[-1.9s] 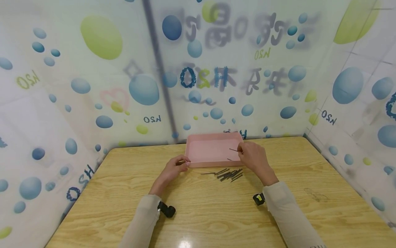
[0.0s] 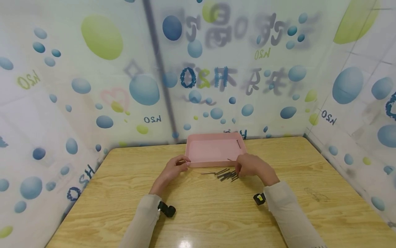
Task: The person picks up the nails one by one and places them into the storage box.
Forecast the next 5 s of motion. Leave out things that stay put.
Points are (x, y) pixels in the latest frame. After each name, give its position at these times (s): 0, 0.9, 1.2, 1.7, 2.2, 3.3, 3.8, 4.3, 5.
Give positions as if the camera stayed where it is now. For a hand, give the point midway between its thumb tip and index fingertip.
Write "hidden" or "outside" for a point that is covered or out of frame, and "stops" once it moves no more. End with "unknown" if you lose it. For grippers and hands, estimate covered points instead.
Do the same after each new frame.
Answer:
right hand: (236, 175) (237, 176) (238, 175) (237, 175) (236, 175) (237, 176) (236, 176) (237, 172) (236, 166)

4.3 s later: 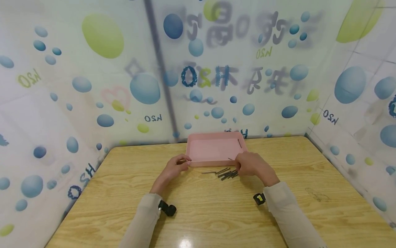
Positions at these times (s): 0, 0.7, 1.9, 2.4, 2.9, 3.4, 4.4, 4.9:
dark metal nail: (236, 176) (238, 173) (234, 155) (235, 157) (235, 160) hidden hidden hidden
right hand: (238, 172) (236, 165) (237, 156) (238, 153) (236, 156) (232, 165) (235, 173) (236, 174)

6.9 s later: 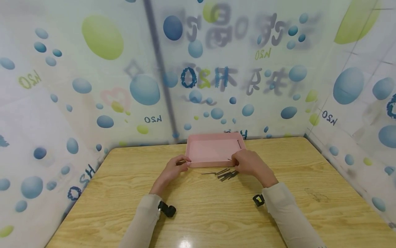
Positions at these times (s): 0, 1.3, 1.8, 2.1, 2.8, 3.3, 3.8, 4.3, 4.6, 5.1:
dark metal nail: (235, 172) (233, 159) (234, 157) (234, 155) (229, 159) hidden hidden hidden hidden hidden
right hand: (232, 167) (232, 161) (233, 159) (234, 156) (233, 158) (231, 166) (233, 170) (235, 173) stops

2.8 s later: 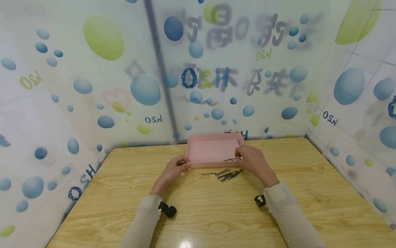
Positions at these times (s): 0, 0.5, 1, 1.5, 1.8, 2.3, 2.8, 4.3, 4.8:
right hand: (233, 158) (232, 166) (233, 170) (235, 173) (236, 172) (237, 173) (240, 172) (239, 171) (236, 168)

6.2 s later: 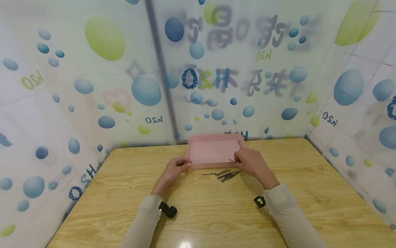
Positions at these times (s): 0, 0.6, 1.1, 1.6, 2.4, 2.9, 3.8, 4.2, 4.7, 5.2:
right hand: (233, 163) (232, 162) (234, 159) (234, 157) (234, 156) (230, 165) (237, 170) (237, 170) (237, 171) (238, 174)

